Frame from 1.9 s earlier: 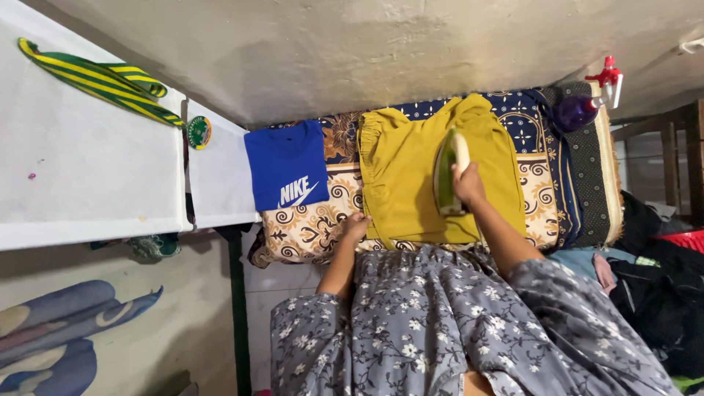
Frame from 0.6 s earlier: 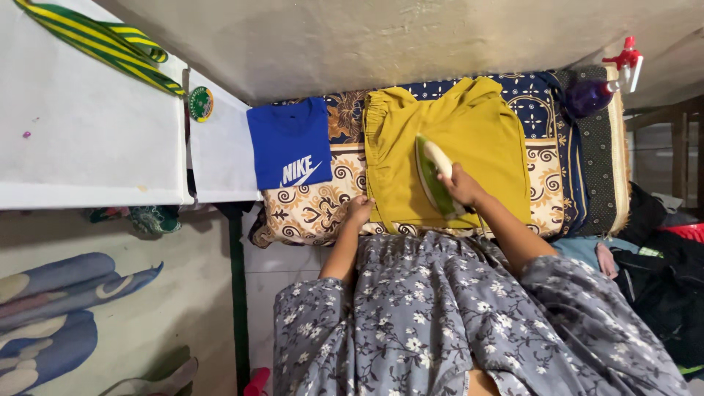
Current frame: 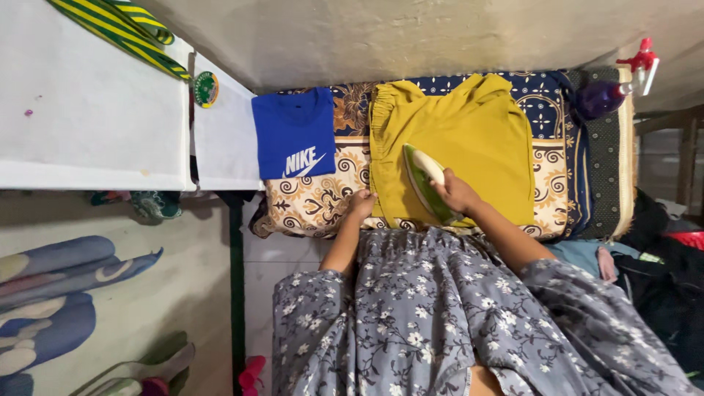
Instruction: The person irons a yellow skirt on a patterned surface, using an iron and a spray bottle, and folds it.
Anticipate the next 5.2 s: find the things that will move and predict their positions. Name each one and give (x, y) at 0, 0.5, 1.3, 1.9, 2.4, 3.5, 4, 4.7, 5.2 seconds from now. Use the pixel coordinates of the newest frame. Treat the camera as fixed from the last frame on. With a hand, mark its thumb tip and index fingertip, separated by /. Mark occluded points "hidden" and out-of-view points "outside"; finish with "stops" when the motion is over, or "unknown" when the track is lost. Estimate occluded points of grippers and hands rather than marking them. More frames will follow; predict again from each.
green and cream iron: (428, 183) (417, 184) (466, 203) (459, 208) (462, 200) (485, 147) (505, 149) (524, 172) (541, 182)
left hand: (380, 189)/(378, 192) (382, 185)/(381, 189) (375, 182)/(369, 179) (374, 184)/(369, 182) (376, 184)/(371, 182) (380, 170)/(372, 170) (383, 169)/(372, 168) (384, 170)/(373, 171) (383, 192)/(377, 193)
right hand: (433, 181)/(444, 178) (420, 184)/(432, 180) (484, 212)/(485, 200) (471, 219)/(472, 208) (477, 211)/(481, 201) (487, 139)/(500, 148) (504, 145)/(520, 151) (527, 167)/(543, 177) (540, 182)/(558, 188)

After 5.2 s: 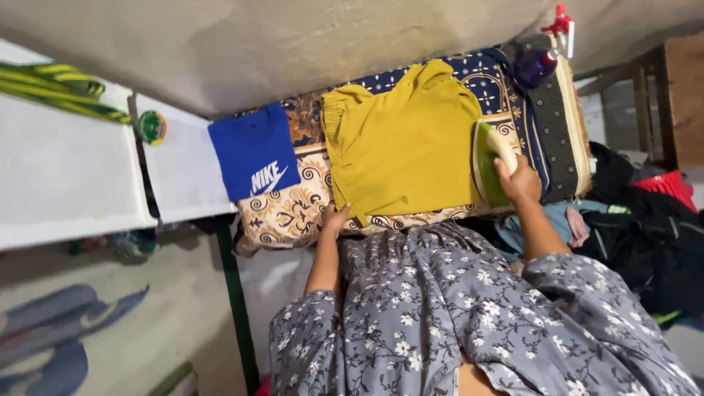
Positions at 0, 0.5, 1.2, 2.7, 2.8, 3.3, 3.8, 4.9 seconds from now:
yellow skirt: (404, 145) (404, 145) (404, 145) (404, 151) (402, 151) (390, 187) (441, 191) (404, 172)
green and cream iron: (495, 163) (413, 202) (401, 208) (507, 157) (518, 165) stops
left hand: (351, 200)/(346, 201) (332, 204)/(327, 205) (350, 204)/(347, 205) (343, 188)/(347, 170) (355, 197)/(355, 166) (349, 221)/(349, 208) (303, 195)/(308, 196) (324, 221)/(308, 212)
right hand: (495, 163)/(514, 165) (432, 208)/(429, 197) (418, 214)/(415, 203) (484, 168)/(517, 145) (442, 190)/(471, 155) (461, 168)/(456, 159) (591, 104)/(591, 102) (456, 213)/(458, 213)

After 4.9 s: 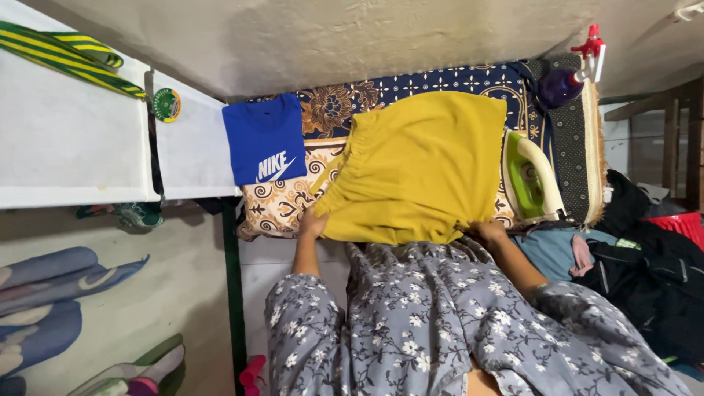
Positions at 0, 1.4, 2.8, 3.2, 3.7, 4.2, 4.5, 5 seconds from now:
yellow skirt: (418, 171) (434, 156) (409, 163) stops
green and cream iron: (530, 178) (530, 178) (429, 195) (478, 153) (488, 140) (452, 138) (434, 151) (418, 149)
left hand: (332, 210)/(317, 199) (374, 123)/(350, 114) (364, 202)/(350, 183) (366, 205)/(351, 185) (350, 151)/(344, 149) (357, 130)/(354, 131) (356, 130)/(354, 131) (359, 124)/(340, 120)
right hand: (465, 217)/(467, 217) (485, 209)/(485, 210) (444, 198)/(450, 185) (482, 154)/(498, 153) (493, 136)/(512, 136) (453, 144)/(468, 140) (436, 158)/(452, 152) (421, 154)/(434, 146)

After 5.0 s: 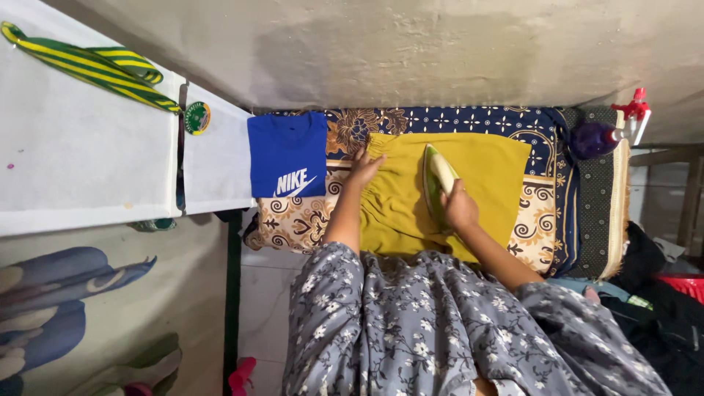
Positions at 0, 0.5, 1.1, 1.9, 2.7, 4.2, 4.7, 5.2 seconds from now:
green and cream iron: (440, 185) (419, 182) (426, 204) (414, 220) (442, 221) (510, 196) (498, 189) (487, 188)
left hand: (386, 153)/(366, 147) (365, 230)/(347, 207) (370, 239)/(354, 216) (371, 241)/(355, 218) (378, 231)/(358, 216) (391, 210)/(377, 185) (392, 209)/(380, 184) (384, 220)/(372, 191)
right hand: (443, 191)/(457, 185) (422, 185)/(435, 177) (432, 209)/(438, 195) (431, 227)/(430, 213) (459, 229)/(464, 218) (516, 191)/(536, 196) (502, 183)/(520, 188) (489, 185)/(504, 188)

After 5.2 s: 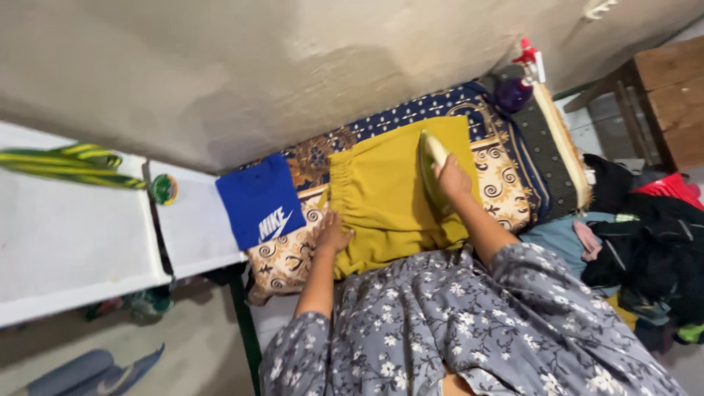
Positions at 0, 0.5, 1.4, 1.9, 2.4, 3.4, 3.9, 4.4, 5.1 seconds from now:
green and cream iron: (435, 169) (430, 181) (396, 179) (379, 184) (370, 193) (414, 166) (450, 168) (463, 181) (423, 216)
left hand: (354, 232)/(336, 209) (349, 237)/(334, 212) (346, 241)/(333, 215) (342, 240)/(334, 213) (344, 239)/(334, 212) (349, 239)/(335, 212) (348, 239)/(334, 212) (344, 239)/(332, 212) (340, 241)/(331, 215)
right hand: (434, 165)/(449, 164) (430, 177)/(443, 171) (399, 176)/(411, 169) (382, 181)/(393, 172) (371, 189)/(379, 180) (417, 164)/(430, 159) (456, 164)/(472, 160) (470, 178)/(486, 173) (444, 221)/(437, 209)

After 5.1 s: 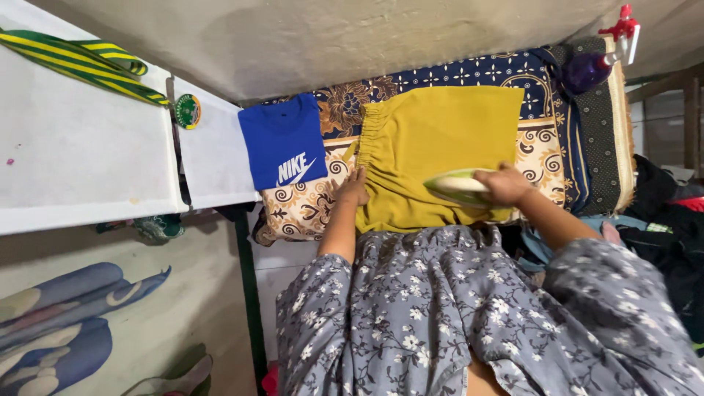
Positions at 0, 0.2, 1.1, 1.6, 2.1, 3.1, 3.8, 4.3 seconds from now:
yellow skirt: (438, 157) (438, 157) (438, 157) (437, 156) (449, 156) (455, 100) (461, 111) (451, 138)
green and cream iron: (462, 187) (477, 192) (443, 179) (550, 167) (574, 171) stops
left hand: (366, 195)/(361, 166) (365, 194)/(361, 165) (367, 192)/(360, 162) (371, 187)/(358, 177) (390, 149)/(395, 147) (400, 51)/(406, 41) (383, 132)/(376, 123) (388, 188)/(384, 182)
right hand: (481, 196)/(476, 182) (499, 200)/(498, 187) (462, 189)/(462, 177) (552, 172)/(570, 157) (495, 192)/(497, 194) (576, 88)/(562, 86) (552, 127)/(544, 122) (525, 176)/(532, 177)

